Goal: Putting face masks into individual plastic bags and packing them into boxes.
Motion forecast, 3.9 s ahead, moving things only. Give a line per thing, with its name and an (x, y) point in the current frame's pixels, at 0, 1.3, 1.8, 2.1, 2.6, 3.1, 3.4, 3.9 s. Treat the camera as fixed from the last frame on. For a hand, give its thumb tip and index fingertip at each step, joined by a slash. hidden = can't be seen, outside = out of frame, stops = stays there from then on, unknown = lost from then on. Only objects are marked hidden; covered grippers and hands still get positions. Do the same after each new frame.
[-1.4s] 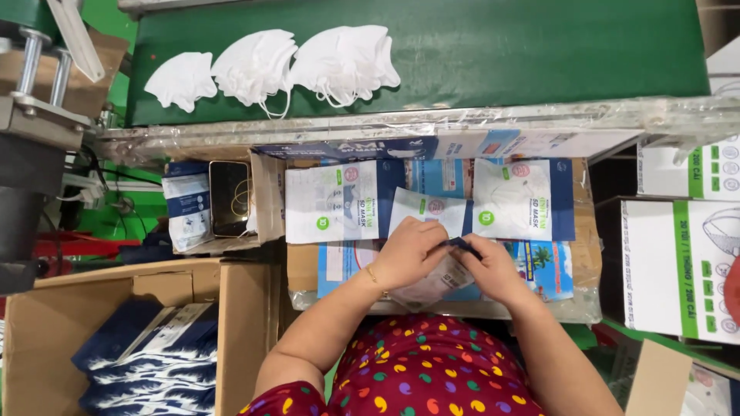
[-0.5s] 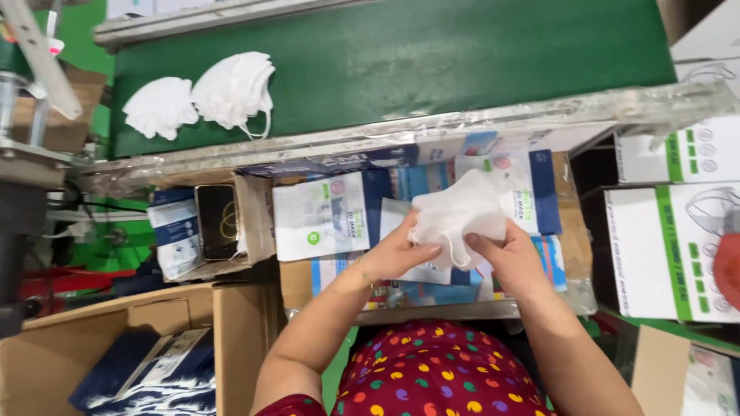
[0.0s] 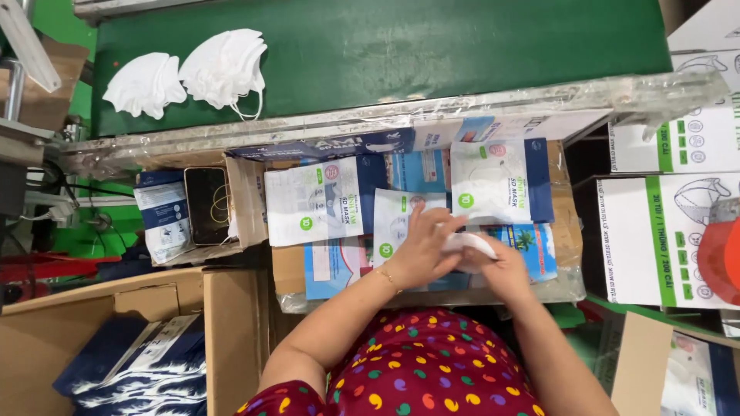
white and navy mask bag: (407, 229) (411, 236) (419, 274) (427, 274) (433, 262) (431, 265) (429, 265) (512, 180)
stack of white face masks: (222, 67) (222, 67) (222, 67) (222, 67) (222, 67) (222, 67) (222, 67) (224, 41)
left hand: (452, 258)/(461, 221) (443, 256)/(435, 251) (434, 243)/(435, 241) (428, 236)/(424, 234) (435, 245)/(430, 238) (432, 249)/(422, 240) (432, 250)/(420, 243) (287, 73)/(246, 16)
right hand: (471, 254)/(469, 239) (456, 250)/(456, 242) (434, 292)/(434, 285) (446, 281)/(435, 263) (448, 254)/(451, 233) (445, 256)/(442, 249) (445, 252)/(441, 244) (555, 173)/(561, 172)

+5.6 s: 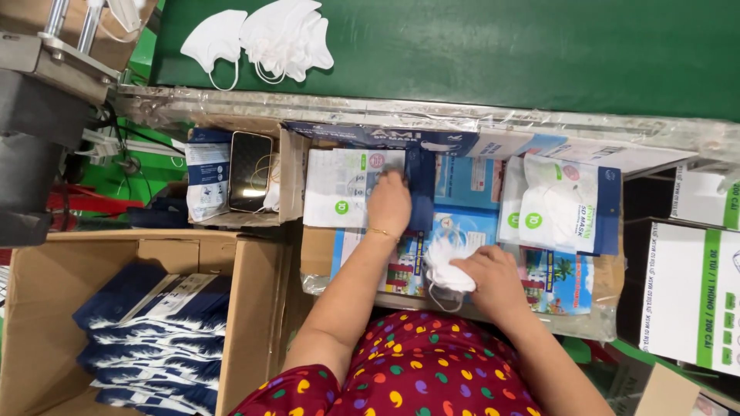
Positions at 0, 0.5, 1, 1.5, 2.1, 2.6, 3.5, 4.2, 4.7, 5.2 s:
stack of white face masks: (451, 263) (454, 263) (480, 234) hidden hidden hidden hidden hidden hidden hidden
white and navy mask bag: (368, 190) (395, 183) (407, 208) (437, 261) (458, 275) (553, 209) (563, 165) stops
left hand: (406, 185)/(398, 180) (435, 210)/(428, 208) (449, 235)/(441, 234) (450, 241)/(448, 239) (457, 258)/(453, 249) (455, 231)/(453, 204) (478, 218)/(490, 196) (464, 212)/(476, 193) (452, 213)/(465, 193) (455, 228)/(475, 206)
right hand: (470, 283)/(454, 262) (450, 273)/(454, 259) (469, 235)/(475, 226) (454, 284)/(457, 276) (462, 273)/(466, 243) (585, 215)/(580, 227) (472, 227)/(472, 211) (455, 219)/(457, 207) (448, 230)/(448, 217) (454, 238)/(454, 223)

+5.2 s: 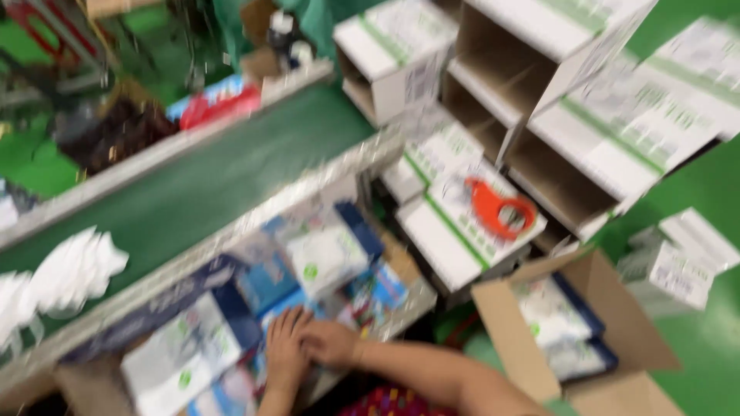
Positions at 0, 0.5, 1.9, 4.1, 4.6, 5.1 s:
left hand: (309, 343)/(310, 315) (319, 343)/(316, 320) (313, 340)/(309, 316) (315, 344)/(305, 324) (317, 344)/(308, 326) (282, 335)/(281, 321)

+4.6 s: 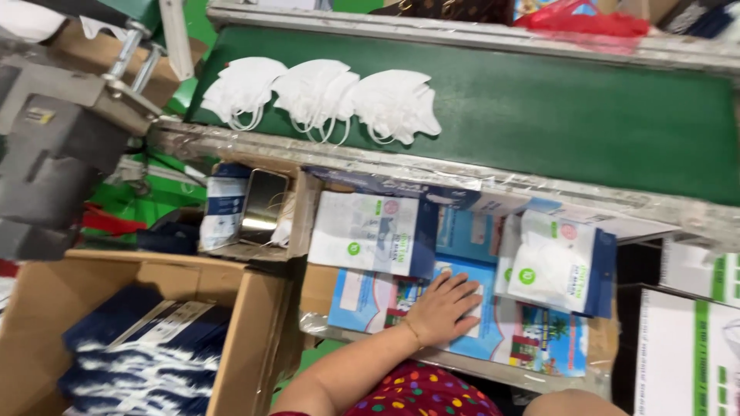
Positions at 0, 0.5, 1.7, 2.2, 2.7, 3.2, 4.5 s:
stack of white face masks: (395, 104) (395, 104) (470, 319) outside (454, 328) stops
white and navy mask bag: (372, 233) (372, 233) (372, 233) (374, 242) (365, 245) (361, 244) (376, 245)
left hand: (477, 321)/(480, 298) (464, 294)/(471, 282) (433, 343)/(452, 289) (417, 252)/(415, 231) (409, 254)/(405, 237) (406, 254)/(402, 240) (413, 245)/(403, 247)

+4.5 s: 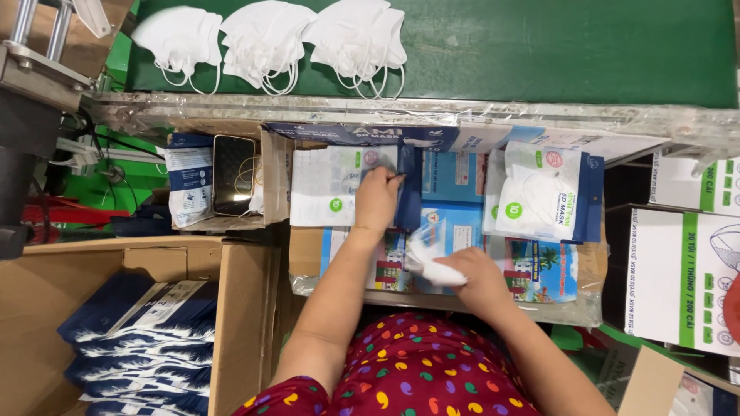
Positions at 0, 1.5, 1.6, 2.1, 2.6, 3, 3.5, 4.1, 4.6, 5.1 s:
white and navy mask bag: (361, 186) (458, 291) (457, 292) (559, 165) hidden hidden hidden hidden hidden hidden
bunch of filled mask bags: hidden hidden hidden hidden (541, 188) (502, 241) (517, 246) outside outside outside
left hand: (398, 181)/(388, 184) (461, 272)/(464, 263) (466, 277)/(461, 270) (534, 186)/(477, 134) (506, 211)/(490, 159) (450, 284)/(454, 193) (484, 281)/(489, 215) (545, 360)/(574, 328) (537, 353)/(560, 328) (539, 356)/(557, 329)
right hand: (448, 283)/(439, 263) (481, 289)/(481, 265) (480, 284)/(472, 271) (584, 174)/(581, 175) (568, 200)/(597, 173) (512, 272)/(565, 215) (516, 281)/(548, 236) outside outside outside

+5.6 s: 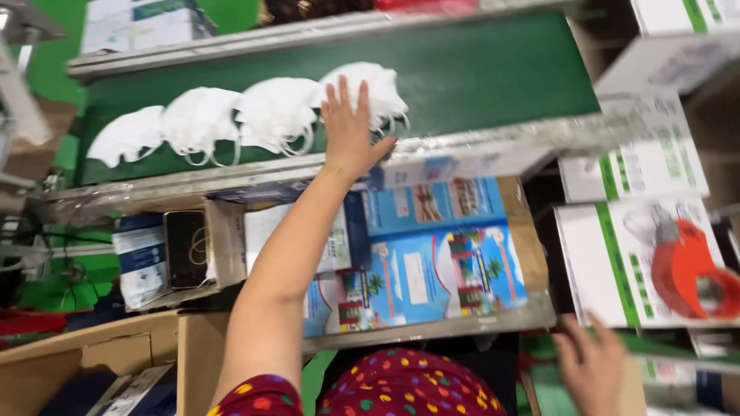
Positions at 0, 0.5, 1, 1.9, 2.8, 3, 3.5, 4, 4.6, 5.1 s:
stack of white face masks: (362, 95) (434, 216) (434, 265) (409, 266) hidden hidden hidden hidden hidden hidden
white and navy mask bag: (303, 235) (303, 235) (303, 235) (301, 233) (375, 290) (376, 286) (385, 294) (434, 214) (428, 222) (428, 222)
stack of white face masks: (279, 113) (279, 113) (279, 113) (279, 113) (279, 113) (279, 113) (279, 113) (251, 105) (403, 272) (405, 291)
left hand: (390, 128)/(366, 75) (406, 248)/(404, 206) (392, 285)/(408, 248) (338, 238)/(334, 241) (381, 257)/(377, 254) (366, 249)/(360, 248) (379, 267)/(375, 264) (288, 127)/(242, 82) (369, 293)/(349, 235) (387, 300)/(398, 259)
right hand: (558, 335)/(571, 317) (435, 236)/(434, 213) (406, 274)/(406, 262) (395, 273)/(392, 251) (399, 293)/(393, 286) (396, 274)/(395, 270) (403, 275)/(404, 272) (466, 216)/(479, 199) (418, 286)/(420, 262) (394, 305)/(392, 282)

